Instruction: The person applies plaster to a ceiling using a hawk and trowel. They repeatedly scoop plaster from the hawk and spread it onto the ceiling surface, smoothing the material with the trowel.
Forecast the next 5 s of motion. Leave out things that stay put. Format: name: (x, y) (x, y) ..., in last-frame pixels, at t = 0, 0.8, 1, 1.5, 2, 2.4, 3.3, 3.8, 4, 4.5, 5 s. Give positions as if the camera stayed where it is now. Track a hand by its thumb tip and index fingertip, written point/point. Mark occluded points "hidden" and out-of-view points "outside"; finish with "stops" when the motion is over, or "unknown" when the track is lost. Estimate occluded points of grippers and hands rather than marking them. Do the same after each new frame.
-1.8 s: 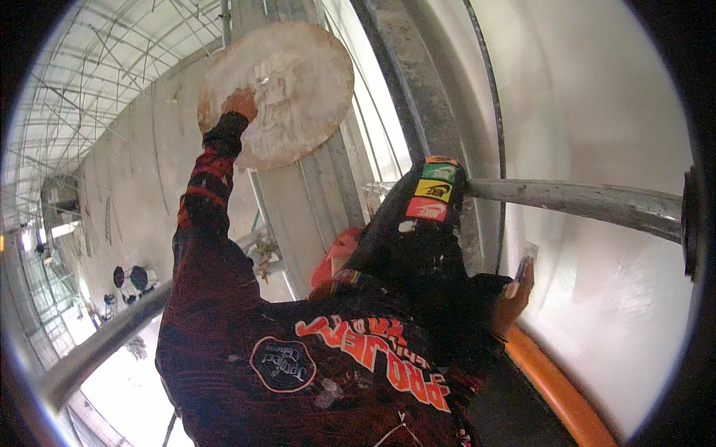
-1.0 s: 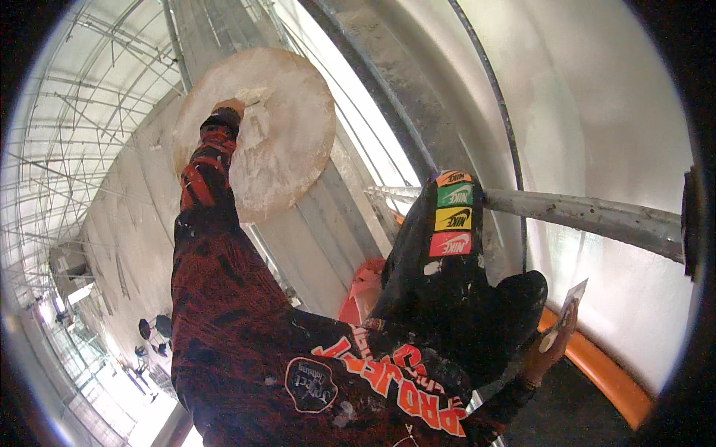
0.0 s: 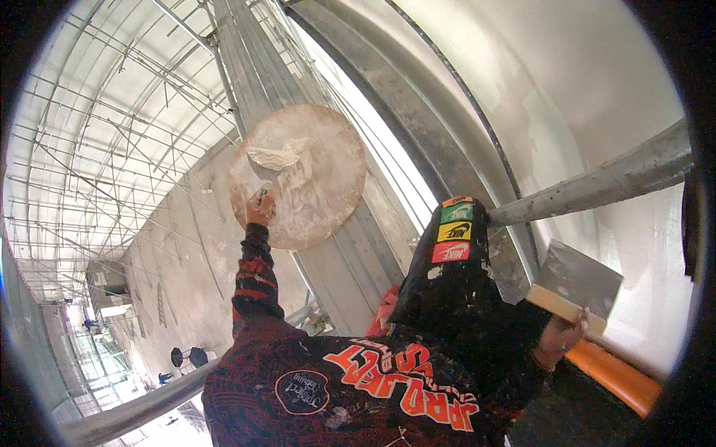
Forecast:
wide steel scraper with wooden grip: (576, 287) (503, 344) (514, 371) (524, 394) (580, 394) (564, 353) (546, 384) (557, 390) (570, 372) (548, 298) (545, 279)
putty knife with triangular blade: (272, 162) (476, 246) (487, 308) (485, 283) (532, 316) (548, 347) (555, 310) (546, 261) (574, 203) (644, 184) (568, 206)
left hand: (268, 192)/(271, 196) (468, 258)/(471, 234) (492, 288)/(511, 276) (495, 279)/(502, 264) (521, 310)/(501, 311) (541, 348)/(515, 343) (537, 299)/(559, 293) (519, 281)/(526, 268) (532, 253)/(531, 235) (615, 224)/(597, 206) (535, 256)/(511, 249)
right hand: (569, 311)/(577, 305) (537, 335)/(525, 328) (546, 361)/(534, 353) (553, 387)/(545, 376) (563, 399)/(592, 386) (541, 371)/(563, 359) (561, 390)/(564, 366) (560, 406)/(568, 386) (563, 392)/(565, 384) (547, 302)/(547, 302) (549, 282)/(548, 283)

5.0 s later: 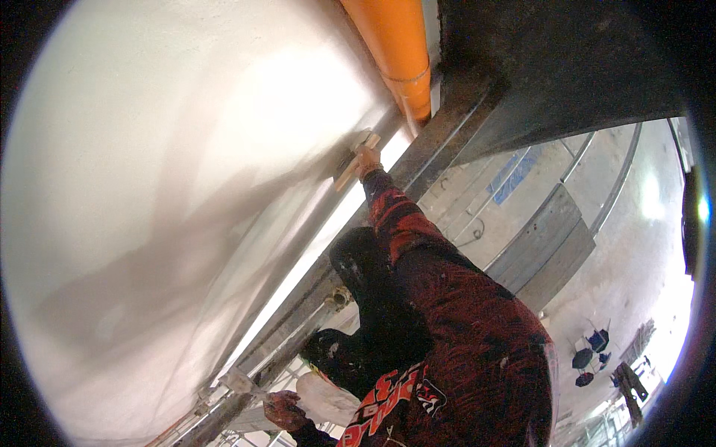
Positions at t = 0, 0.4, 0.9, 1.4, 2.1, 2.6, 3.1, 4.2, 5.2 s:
wide steel scraper with wooden grip: (355, 159) (342, 122) (229, 29) (380, 144) (225, 58) (357, 167) (355, 155) (260, 282) (389, 322)
putty knife with triangular blade: (239, 382) (264, 378) (271, 360) (278, 370) (296, 353) (288, 357) (304, 362) (301, 332) (324, 295)
left hand: (275, 395)/(283, 399) (291, 389)/(297, 389) (302, 374)/(310, 372) (313, 377)/(320, 379) (328, 366)/(335, 364) (328, 367)/(330, 365) (335, 367)/(340, 364) (323, 371)/(327, 356) (326, 312)/(308, 308)
right hand: (355, 152)/(357, 150) (343, 117)/(345, 108) (284, 20)/outside (384, 143)/(385, 135) (235, 52)/(236, 31) (370, 169)/(370, 156) (358, 158)/(360, 143) (332, 309)/(300, 282) (419, 288)/(399, 274)

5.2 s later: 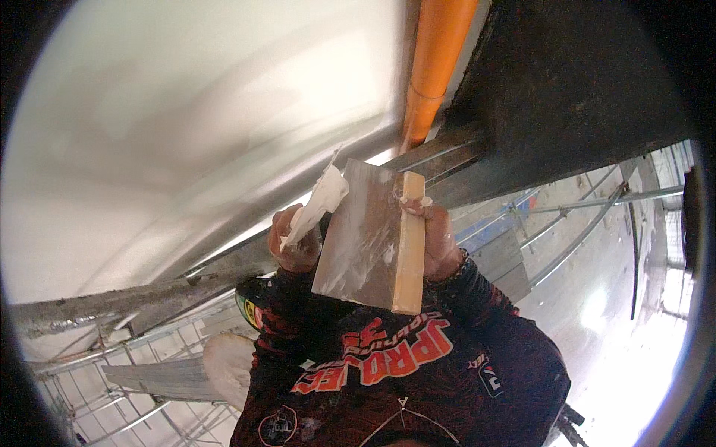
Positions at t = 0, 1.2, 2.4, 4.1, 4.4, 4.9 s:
wide steel scraper with wooden grip: (371, 237) (406, 53) (403, 75) (388, 118) (362, 146) (402, 157)
putty knife with triangular blade: (319, 201) (296, 227) (283, 224) (282, 241) (288, 226) (284, 180)
left hand: (313, 219)/(299, 209) (323, 248)/(315, 253) (311, 247)/(307, 247) (306, 259)/(307, 266) (310, 246)/(310, 252) (305, 204)/(302, 205)
right hand: (411, 204)/(393, 198) (395, 67)/(416, 54) (390, 83)/(410, 75) (379, 123)/(390, 118) (356, 154)/(365, 144) (400, 171)/(405, 155)

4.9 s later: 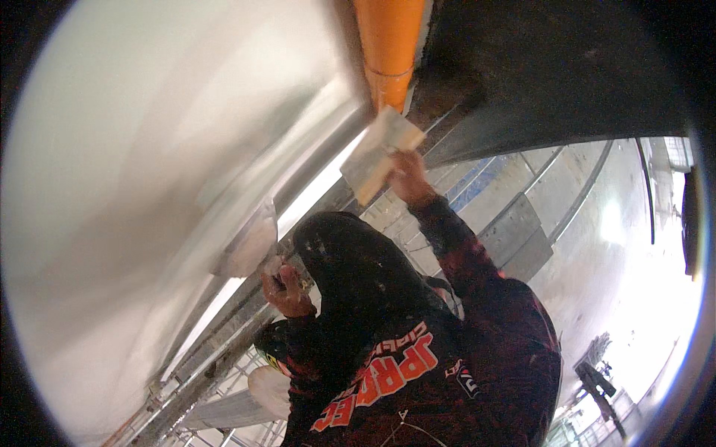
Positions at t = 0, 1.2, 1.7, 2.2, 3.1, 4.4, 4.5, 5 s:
wide steel scraper with wooden grip: (380, 154) (314, 43) hidden (377, 247) (341, 114) (333, 299) (335, 295) (358, 140)
putty knife with triangular blade: (251, 245) (293, 302) (292, 306) (330, 308) (304, 324) (290, 302) (288, 292) (241, 301)
left hand: (282, 268)/(281, 261) (324, 320)/(323, 312) (321, 327)/(323, 322) (301, 350)/(318, 346) (295, 353)/(324, 354) (290, 298)/(273, 291) (284, 298)/(267, 292) (263, 319)/(269, 310)
right hand: (383, 170)/(383, 152) (310, 36)/(318, 33) unknown

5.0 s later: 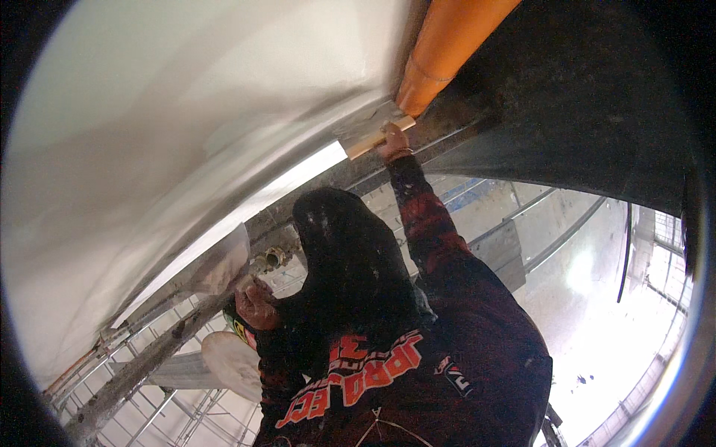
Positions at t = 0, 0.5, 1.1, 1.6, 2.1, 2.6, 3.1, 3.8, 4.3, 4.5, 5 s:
wide steel scraper with wooden grip: (374, 130) (361, 105) (372, 97) (388, 85) (358, 112) (339, 14) (350, 69) (365, 149) (323, 129) (311, 127) outside
putty knife with triangular blade: (225, 264) (227, 293) (249, 291) (235, 288) (238, 298) (259, 278) (252, 290) (242, 266) (262, 302) (269, 297) (293, 266)
left hand: (245, 287)/(252, 278) (249, 312)/(254, 303) (267, 312)/(273, 300) (256, 309)/(265, 297) (258, 320)/(269, 313) (274, 304)/(287, 299) (274, 309)/(277, 304) (230, 303)/(250, 304) (258, 330)/(280, 325) (260, 331)/(286, 324) (289, 302)/(304, 298)
right hand: (373, 142)/(381, 128) (358, 111)/(365, 100) unknown

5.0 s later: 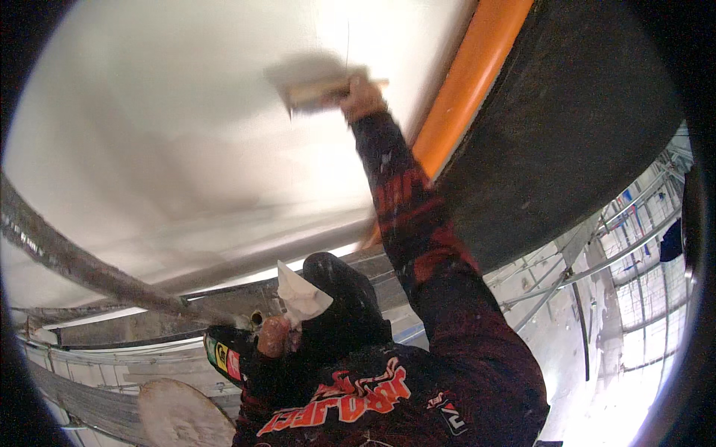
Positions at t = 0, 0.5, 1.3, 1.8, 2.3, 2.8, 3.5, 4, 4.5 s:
wide steel scraper with wooden grip: (328, 93) (375, 46) (373, 249) (300, 293) (293, 306) (269, 324) (328, 289) (189, 206) (181, 247)
putty knife with triangular blade: (298, 296) (280, 306) (256, 274) (168, 255) (216, 297) (231, 354) (240, 370) (163, 413) (146, 390)
left hand: (287, 324)/(295, 331) (277, 333)/(283, 339) (250, 311)/(248, 303) (189, 296)/(182, 303) (234, 322)/(223, 312) (234, 377)/(229, 368) (230, 404)/(242, 402) (187, 412)/(190, 415) (171, 392)/(176, 396)
right hand: (320, 102)/(346, 80) (384, 64)/(402, 43) (372, 263)/(370, 238) (333, 281)/(322, 268) (316, 293)/(300, 292) (300, 314)/(289, 311) (331, 309)/(321, 291) (201, 237)/(188, 221) (191, 244)/(189, 235)

